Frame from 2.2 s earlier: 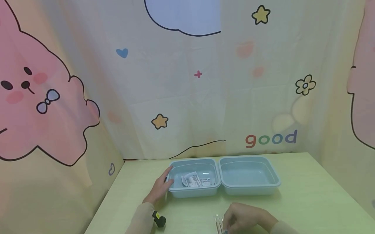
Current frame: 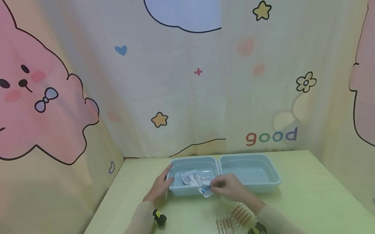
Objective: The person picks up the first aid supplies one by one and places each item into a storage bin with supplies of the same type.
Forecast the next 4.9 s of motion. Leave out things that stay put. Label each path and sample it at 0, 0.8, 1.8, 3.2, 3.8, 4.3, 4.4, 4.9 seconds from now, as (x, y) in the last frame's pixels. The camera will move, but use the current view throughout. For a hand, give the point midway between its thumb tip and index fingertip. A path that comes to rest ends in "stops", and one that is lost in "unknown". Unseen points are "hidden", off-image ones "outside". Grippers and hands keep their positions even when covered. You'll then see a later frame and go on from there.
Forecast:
small white and blue sachet: (206, 190) (203, 176) (203, 171) (205, 172) (207, 179) stops
right hand: (211, 184) (208, 173) (208, 168) (210, 168) (209, 169) (210, 166) (211, 165) (216, 157)

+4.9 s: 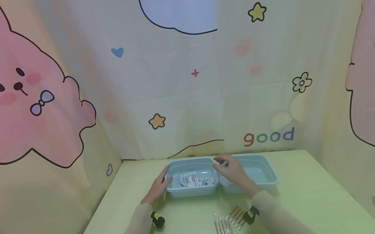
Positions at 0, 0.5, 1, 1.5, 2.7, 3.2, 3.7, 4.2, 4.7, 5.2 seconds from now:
left hand: (174, 166) (170, 161) (178, 159) (188, 168) (211, 199) (218, 206) (222, 213) (222, 218) (220, 220) (218, 223)
right hand: (214, 160) (224, 152) (235, 151) (249, 150) (261, 155) (261, 158) stops

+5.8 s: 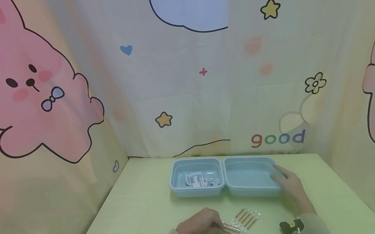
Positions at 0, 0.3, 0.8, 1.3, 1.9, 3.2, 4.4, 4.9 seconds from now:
strip of wrapped cotton swabs: (232, 229) (233, 228) (234, 227) (235, 228) (234, 227) (233, 218) (233, 199) (234, 191)
left hand: (224, 225) (223, 225) (225, 225) (224, 221) (223, 218) (224, 207) (224, 191) (225, 184)

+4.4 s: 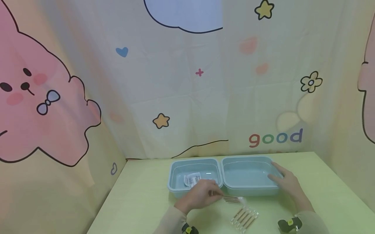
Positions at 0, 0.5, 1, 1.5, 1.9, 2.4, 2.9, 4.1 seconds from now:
strip of wrapped cotton swabs: (231, 199) (232, 191) (231, 185) (231, 183) (232, 180) (235, 180) (237, 178) (241, 177)
left hand: (223, 191) (223, 185) (223, 180) (223, 178) (224, 176) (226, 174) (229, 173) (233, 173)

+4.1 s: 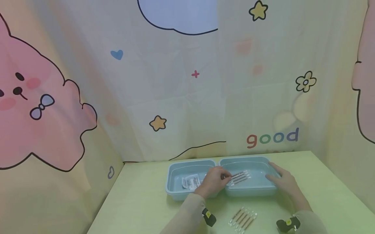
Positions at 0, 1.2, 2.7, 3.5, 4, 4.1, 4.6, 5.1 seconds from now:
left hand: (231, 174) (230, 173) (235, 191) (236, 198) (236, 200) (236, 200) (236, 203) (237, 209)

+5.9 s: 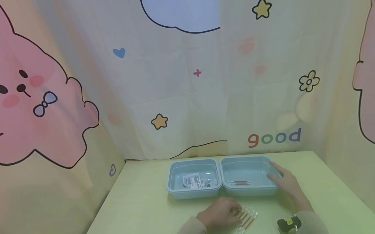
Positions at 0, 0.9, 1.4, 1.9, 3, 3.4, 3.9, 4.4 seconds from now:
strip of wrapped cotton swabs: (244, 218) (244, 218) (240, 216) (240, 215) (243, 207) (243, 204) (244, 201) (245, 198)
left hand: (240, 209) (239, 210) (238, 209) (234, 208) (238, 199) (237, 197) (238, 195) (240, 191)

